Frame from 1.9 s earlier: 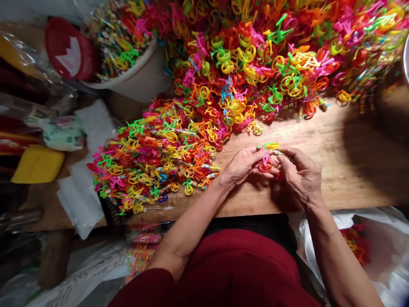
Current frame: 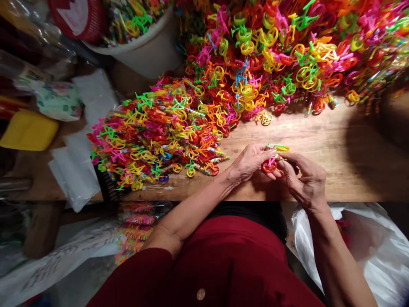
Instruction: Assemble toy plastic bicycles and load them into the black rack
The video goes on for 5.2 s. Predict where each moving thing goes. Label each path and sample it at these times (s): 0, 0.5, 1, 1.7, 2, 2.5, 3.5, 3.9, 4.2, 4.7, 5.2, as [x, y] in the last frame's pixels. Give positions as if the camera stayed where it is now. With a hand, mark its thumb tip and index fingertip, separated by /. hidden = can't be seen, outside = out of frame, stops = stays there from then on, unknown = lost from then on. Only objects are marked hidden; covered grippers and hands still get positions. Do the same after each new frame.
pink toy bicycle with green handlebar: [273, 159] [159, 81] hidden hidden hidden hidden hidden hidden hidden hidden hidden
orange toy bicycle with red and yellow wheels: [263, 118] [263, 118] [277, 132] [268, 132] [261, 129] [259, 133] [281, 161] [278, 166] [268, 165] [228, 138] hidden
small candy tube: [332, 102] [332, 102] [332, 102] [332, 102] [312, 107] [300, 121] [291, 164] [286, 169] [277, 168] hidden hidden
left hand: [291, 153]/[284, 156] [161, 79]/[155, 90] [202, 83]/[206, 87] [268, 135]/[265, 133] [265, 132]/[261, 133] [261, 134]/[260, 135] [276, 163]/[282, 163] [278, 168]/[277, 169] [269, 166]/[268, 165] [239, 134]/[239, 132] [270, 165]/[270, 169]
right hand: [281, 163]/[275, 158] [265, 123]/[270, 118] [282, 142]/[285, 137] [321, 129]/[315, 130] [321, 104]/[313, 107] [297, 127]/[298, 127] [288, 169]/[290, 163] [288, 175]/[282, 171] [275, 169]/[270, 170] [315, 156]/[309, 152] [340, 101]/[334, 97]

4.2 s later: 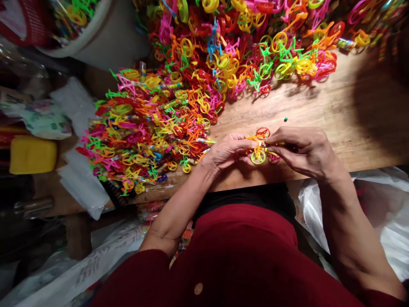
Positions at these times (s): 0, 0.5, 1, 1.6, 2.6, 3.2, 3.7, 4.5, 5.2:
orange toy bicycle with red and yellow wheels: [259, 146] [205, 122] hidden hidden hidden hidden hidden hidden hidden
yellow toy bicycle with pink wheel: [267, 147] [267, 147] [270, 149] [258, 128] [273, 139] [74, 54] hidden hidden hidden
small candy tube: [346, 44] [346, 44] [346, 40] [297, 107] [280, 139] hidden hidden hidden hidden
green toy bicycle with red wheels: hidden hidden hidden hidden hidden hidden hidden [254, 92] [261, 120]
yellow-orange toy wheel piece: hidden hidden hidden [369, 28] [369, 28] [369, 28] [369, 28] [317, 88] [287, 122]
left hand: [261, 146]/[261, 146] [218, 115]/[219, 113] [265, 145]/[266, 149] [259, 130]/[262, 135] [280, 143]/[276, 144] [74, 51]/[49, 49] [263, 91]/[254, 97] [258, 93]/[254, 94] [263, 120]/[261, 120]
right hand: [268, 148]/[262, 151] [316, 125]/[309, 121] [344, 47]/[336, 44] [301, 104]/[306, 103] [284, 147]/[276, 143] [275, 129]/[269, 125] [289, 97]/[283, 100] unknown

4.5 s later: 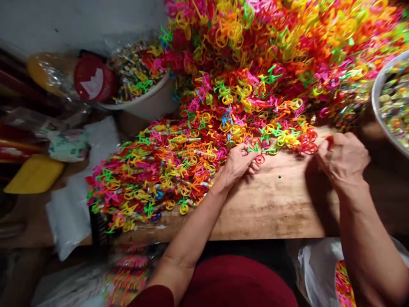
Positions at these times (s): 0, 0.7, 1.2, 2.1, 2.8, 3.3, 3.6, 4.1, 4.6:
green toy bicycle with red wheels: [255, 152] [260, 177] [250, 167] [256, 168] [256, 166] [245, 171] [259, 179] [237, 160] [243, 173]
yellow-orange toy wheel piece: [304, 160] [282, 183] [245, 162] stops
handful of candy tubes: hidden hidden hidden hidden outside [326, 138] [270, 154] stops
left hand: [258, 153]/[254, 153] [262, 178]/[260, 176] [261, 171]/[255, 171] [263, 171]/[257, 172] [264, 169]/[258, 172] [251, 173]/[250, 175] [263, 185]/[264, 181] [244, 162]/[247, 157] [247, 175]/[249, 174]

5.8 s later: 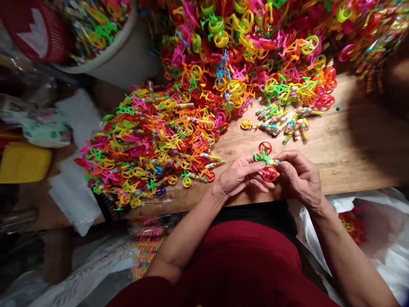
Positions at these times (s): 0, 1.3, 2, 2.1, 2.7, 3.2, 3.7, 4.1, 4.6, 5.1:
pink toy bicycle with red and lime wheels: hidden hidden hidden [226, 75] [260, 136] [268, 135] [266, 144] [267, 141] [268, 142] [270, 138]
yellow toy bicycle with blue handlebar: hidden [230, 87] [229, 80] [228, 82] [253, 143] [257, 147] [262, 158] [266, 155] [269, 157] [274, 158]
small candy tube with blue tip: hidden hidden [285, 143] [285, 142] [272, 135] [277, 136] [277, 137] [279, 136] [285, 142] [286, 144]
left hand: [271, 166]/[273, 167] [166, 102]/[193, 113] [235, 90]/[229, 83] [233, 84]/[224, 78] [264, 144]/[260, 130] [256, 125]/[264, 124] [272, 140]/[272, 138] [263, 152]/[262, 141] [263, 153]/[264, 149] [269, 147]/[268, 147]
right hand: [280, 162]/[275, 160] [264, 127]/[262, 129] [283, 149]/[281, 141] [283, 149]/[283, 140] [261, 137]/[263, 141] [264, 141]/[267, 143] [267, 143]/[270, 147] [270, 141]/[270, 142] [269, 157]/[271, 144] [274, 155]/[283, 157]

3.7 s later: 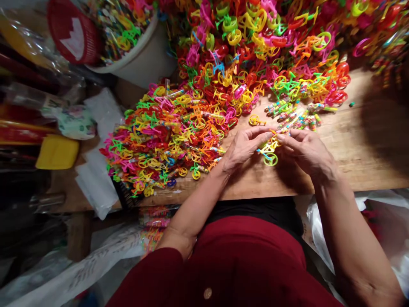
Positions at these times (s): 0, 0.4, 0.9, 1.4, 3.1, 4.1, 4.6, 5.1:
pink toy bicycle with red and lime wheels: [273, 138] [274, 136] [276, 138] [278, 133] [264, 137] [278, 135] [279, 138] [272, 121]
yellow toy bicycle with blue handlebar: [269, 152] [272, 149] [275, 152] [281, 152] [277, 151] [281, 156] [277, 158] [278, 151]
small candy tube with blue tip: [284, 132] [286, 131] [293, 137] [294, 139] [285, 139] [294, 138] [291, 148] [294, 143]
left hand: [279, 133]/[280, 133] [271, 147]/[270, 137] [270, 149]/[271, 145] [276, 142]/[275, 142] [274, 146]/[276, 143] [285, 148]/[277, 152] [278, 153]/[277, 151] [269, 141]/[273, 140]
right hand: [274, 137]/[277, 143] [278, 135]/[277, 138] [276, 151]/[279, 139] [281, 149]/[290, 153] [272, 149]/[273, 137] [285, 152]/[281, 136] [279, 153]/[272, 141] [279, 155]/[279, 136]

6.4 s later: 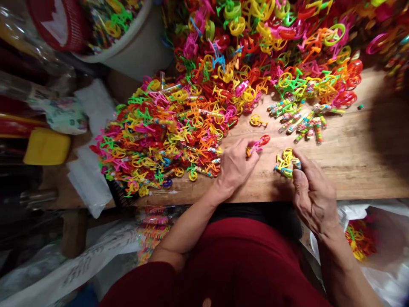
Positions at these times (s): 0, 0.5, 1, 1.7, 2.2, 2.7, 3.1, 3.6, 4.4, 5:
pink toy bicycle with red and lime wheels: [258, 145] [268, 171] [280, 177] [282, 178] [255, 166] hidden hidden hidden hidden hidden
yellow toy bicycle with blue handlebar: [286, 162] [286, 162] [286, 162] [286, 162] [286, 162] [286, 162] [300, 144] [272, 157] [293, 165] [284, 182]
small candy tube with blue tip: [295, 163] [287, 171] [289, 179] [292, 180] [271, 172] [206, 134] stops
small candy tube: hidden hidden hidden hidden hidden hidden hidden [286, 154] [298, 167] [292, 182]
left hand: [255, 152]/[257, 149] [276, 178]/[272, 177] [283, 180]/[281, 183] [284, 183]/[286, 187] [257, 168]/[251, 175] [273, 147]/[266, 153] [299, 153]/[291, 146] [275, 161]/[275, 156] [293, 168]/[288, 170] [288, 185]/[281, 184]
right hand: [291, 174]/[286, 152] [278, 176]/[277, 171] [289, 185]/[286, 177] [292, 188]/[292, 182] [277, 184]/[282, 163] [312, 136]/[302, 133] [298, 128]/[301, 129] [294, 160]/[285, 153] [300, 170]/[297, 165] [295, 189]/[289, 186]

